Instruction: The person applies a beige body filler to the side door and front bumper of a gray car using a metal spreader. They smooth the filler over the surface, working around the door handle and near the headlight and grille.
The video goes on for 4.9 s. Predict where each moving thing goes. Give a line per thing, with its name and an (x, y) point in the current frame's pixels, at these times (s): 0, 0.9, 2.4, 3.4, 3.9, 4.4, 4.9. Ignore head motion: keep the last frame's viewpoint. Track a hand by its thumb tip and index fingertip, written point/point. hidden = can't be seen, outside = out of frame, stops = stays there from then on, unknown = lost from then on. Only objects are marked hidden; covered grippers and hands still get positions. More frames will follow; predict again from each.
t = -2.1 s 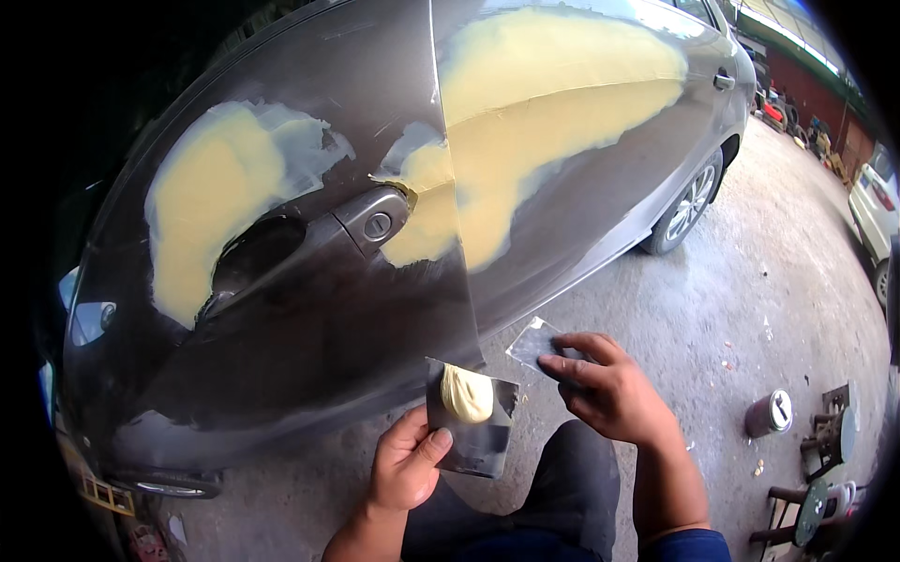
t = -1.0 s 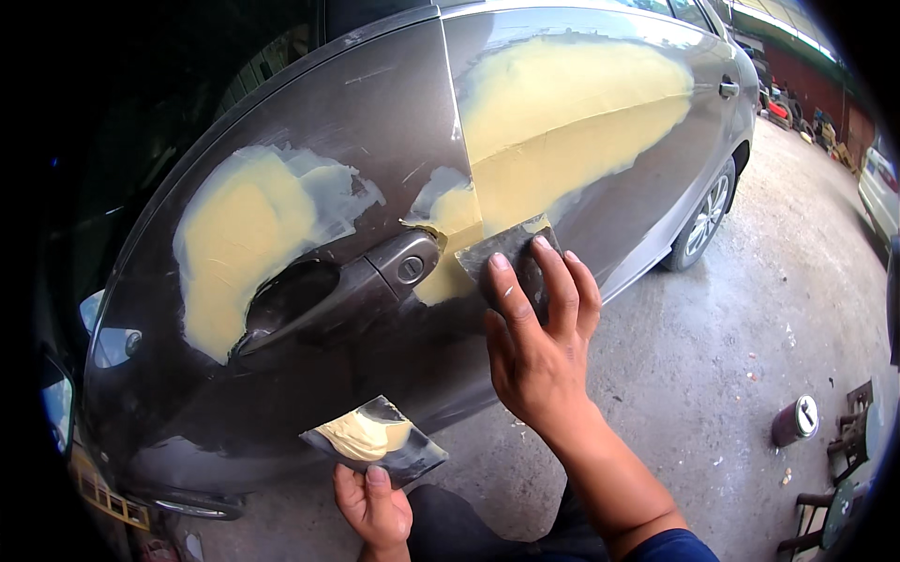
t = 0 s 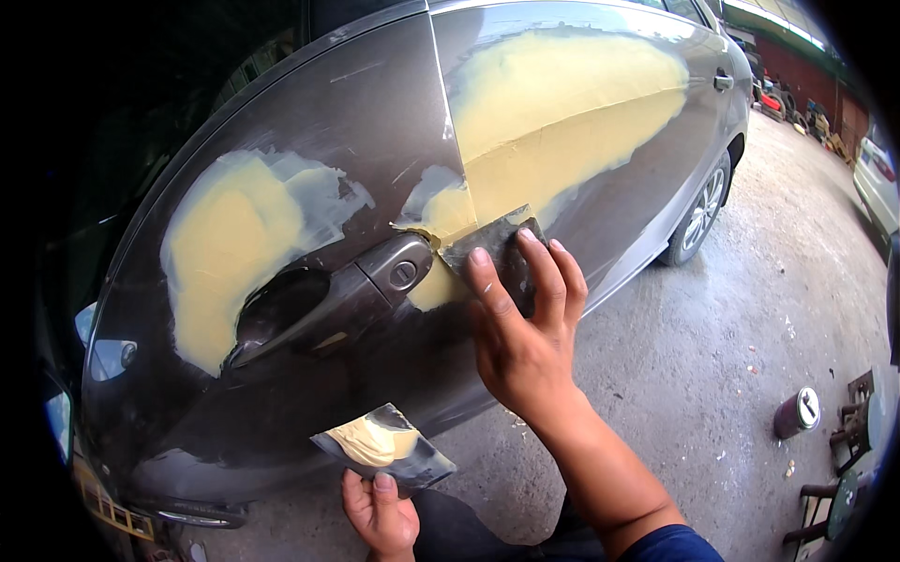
metal palette with beige filler: (384, 448) (390, 449) hidden hidden (395, 445) (395, 445) (403, 437)
metal spreader: (495, 257) (490, 267) (484, 302) (482, 305) (499, 250) (490, 274) (508, 356)
right hand: (492, 310)/(478, 259) (488, 318)/(474, 272) (495, 353)/(471, 314) (491, 352)/(467, 313) (506, 311)/(483, 262) (492, 328)/(474, 284) (505, 417)/(493, 373)

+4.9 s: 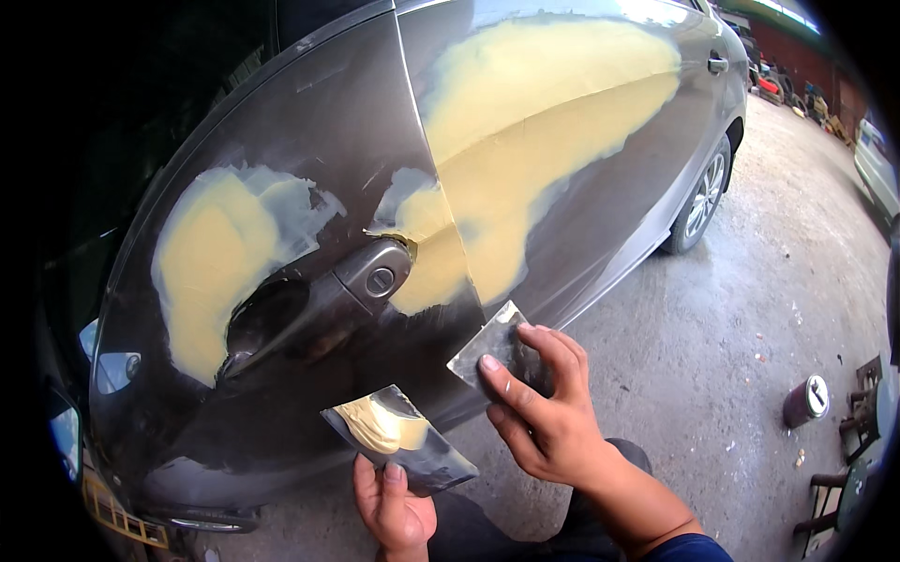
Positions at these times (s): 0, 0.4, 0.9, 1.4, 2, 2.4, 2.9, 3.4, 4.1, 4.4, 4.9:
metal palette with beige filler: (398, 438) (394, 444) (392, 446) (394, 446) (459, 420) (424, 412) (384, 443) (386, 453) (400, 446) (403, 443) (407, 439)
metal spreader: (501, 354) (514, 386) (492, 307) (558, 288) (566, 398) (564, 392) (543, 344) (504, 296) (521, 276) (510, 291) (512, 379)
left hand: (395, 470)/(382, 426) (392, 477)/(366, 431) (392, 482)/(366, 435) (394, 479)/(371, 432) (450, 450)/(442, 405) (428, 452)/(405, 408) (398, 487)/(357, 443) (393, 494)/(364, 451) (400, 479)/(376, 434) unknown
right hand: (501, 417)/(484, 372) (529, 434)/(516, 401) (511, 345)/(502, 308) (581, 340)/(564, 294) (583, 414)/(568, 374) (564, 448)/(558, 407) (548, 392)/(546, 352) (508, 339)/(509, 299) (525, 319)/(506, 288) (526, 327)/(495, 304) (529, 432)/(516, 389)

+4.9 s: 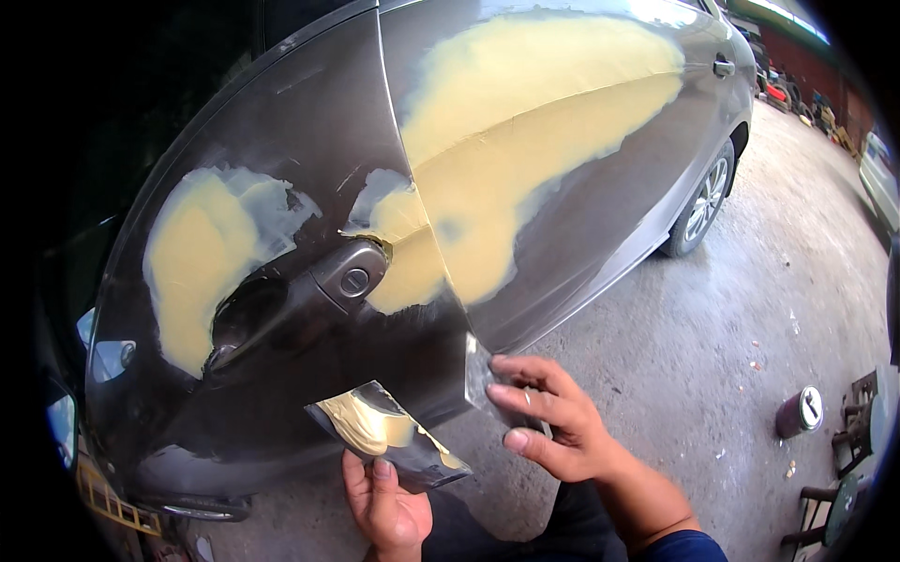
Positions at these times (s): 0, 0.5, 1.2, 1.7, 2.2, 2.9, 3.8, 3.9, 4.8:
metal palette with beige filler: (387, 436) (387, 437) (392, 413) (496, 435) (475, 464) (497, 417) (474, 437) (447, 440) (236, 424)
metal spreader: (491, 382) (483, 320) (554, 416) (525, 472) (515, 447) (538, 411) (607, 397) (609, 381) (288, 246)
left hand: (383, 467)/(365, 422) (384, 466)/(364, 420) (396, 454)/(371, 408) (478, 475)/(482, 438) (466, 463)/(476, 441) (490, 446)/(490, 414) (449, 477)/(447, 440) (426, 479)/(420, 443) (238, 461)/(218, 413)
right hand: (506, 435)/(493, 393) (488, 375)/(483, 333) (570, 442)/(551, 412) (533, 453)/(532, 419) (570, 461)/(537, 445) (556, 451)/(538, 430) (629, 418)/(598, 375) (621, 410)/(597, 356) (317, 350)/(295, 211)

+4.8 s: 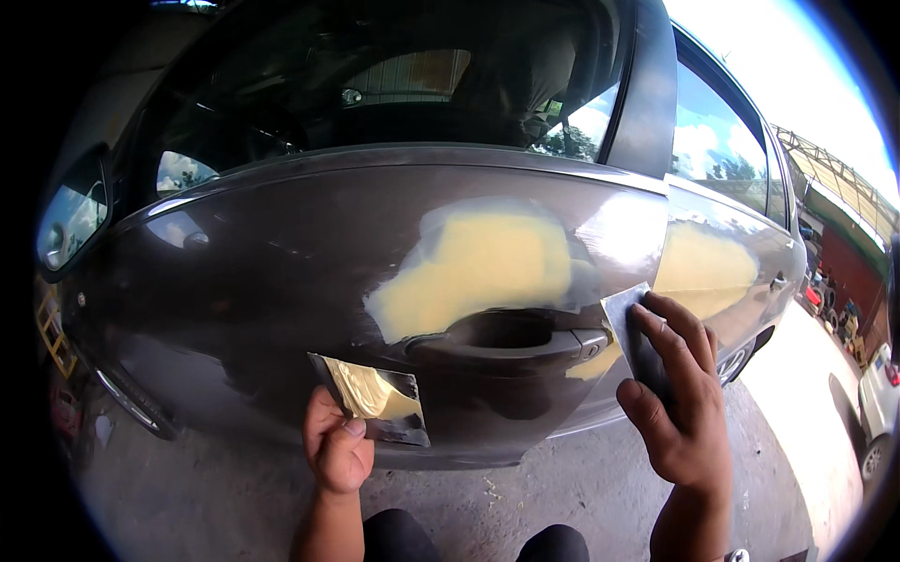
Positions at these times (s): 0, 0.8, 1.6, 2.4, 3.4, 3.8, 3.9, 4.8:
metal palette with beige filler: (373, 398) (329, 314) (422, 485) (425, 489) (418, 465) (449, 375) (458, 363) (250, 290)
metal spreader: (634, 333) (670, 342) (511, 245) (498, 251) (524, 293) (615, 345) (617, 343) (495, 291)
gray car front door: (401, 288) (398, 260) (391, 254) stops
left hand: (351, 431)/(352, 378) (311, 342)/(309, 302) (407, 502)/(411, 478) (409, 503)/(416, 480) (400, 488)/(403, 455) (441, 421)/(437, 369) (452, 411)/(446, 359) (189, 323)/(250, 282)
right hand: (627, 387)/(640, 318) (648, 380)/(663, 320) (512, 281)/(521, 231) (497, 294)/(507, 241) (524, 332)/(532, 284) (608, 411)/(615, 343) (615, 408)/(620, 339) (476, 357)/(499, 282)

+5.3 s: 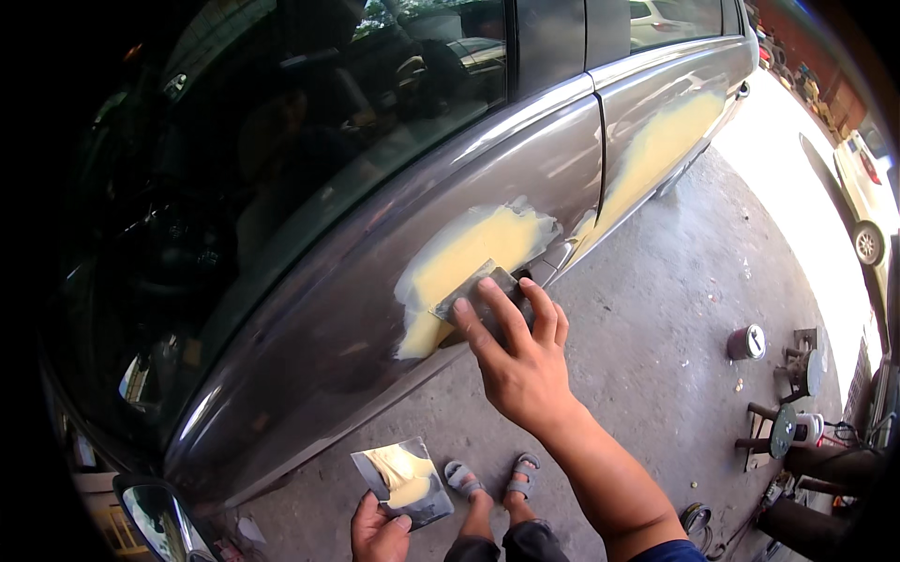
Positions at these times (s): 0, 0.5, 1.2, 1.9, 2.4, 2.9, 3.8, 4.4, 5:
metal palette with beige filler: (402, 482) (403, 489) (403, 493) (403, 498) (402, 490) (402, 484) (389, 444) (332, 434) (350, 413)
metal spreader: (475, 295) (452, 300) (471, 302) (472, 276) (477, 257) (519, 279) (492, 437) (456, 292) (437, 449)
left hand: (404, 525)/(392, 470) (408, 531)/(393, 478) (407, 535)/(391, 482) (408, 538)/(390, 485) (408, 533)/(393, 479) (407, 528)/(390, 472) (396, 505)/(366, 418) (340, 490)/(312, 412) (351, 476)/(330, 386)
right hand: (497, 346)/(466, 307) (479, 354)/(444, 314) (493, 347)/(457, 314) (497, 334)/(463, 294) (502, 318)/(474, 267) (529, 332)/(514, 289) (507, 484)/(491, 457) (449, 350)/(449, 293) (453, 508)/(440, 468)

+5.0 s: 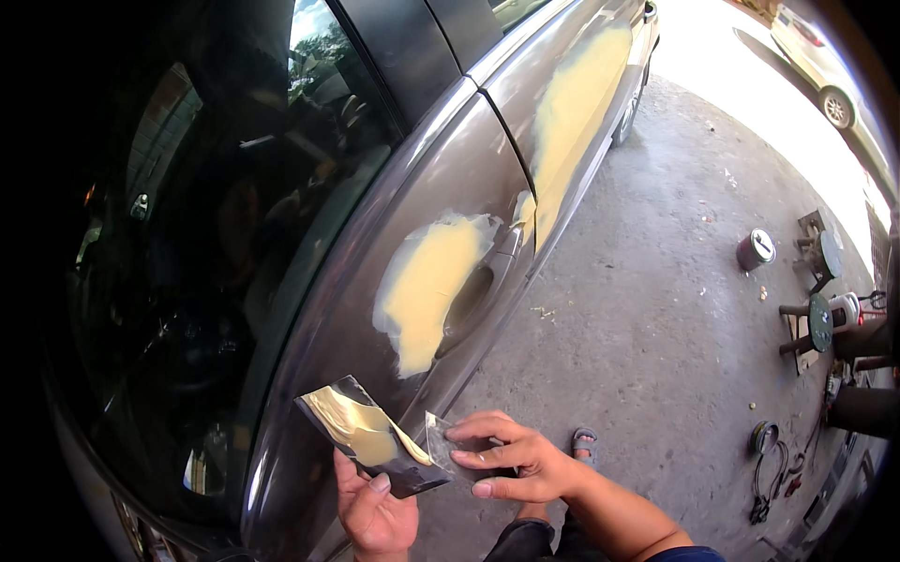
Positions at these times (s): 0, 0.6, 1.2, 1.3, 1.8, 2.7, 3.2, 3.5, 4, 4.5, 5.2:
metal palette with beige filler: (370, 436) (335, 456) (336, 449) (354, 441) (375, 429) (275, 334) (275, 342) stops
metal spreader: (450, 445) (455, 270) (401, 403) (417, 444) (460, 430) (447, 407) (417, 387) (421, 381) (400, 390) (411, 374) (402, 371)
left hand: (385, 488)/(348, 419) (349, 504)/(311, 445) (342, 496)/(315, 436) (360, 490)/(333, 425) (385, 486)/(360, 426) (273, 370)/(270, 297) (276, 378)/(271, 305) stops
right hand: (481, 494)/(456, 461) (438, 306)/(466, 267) (403, 440)/(411, 396) (450, 500)/(424, 448) (469, 489)/(460, 455) (458, 377)/(434, 370) (417, 361)/(423, 371) (418, 382)/(424, 374) (396, 376)/(421, 363) (408, 352)/(433, 346) (395, 359)/(427, 355)

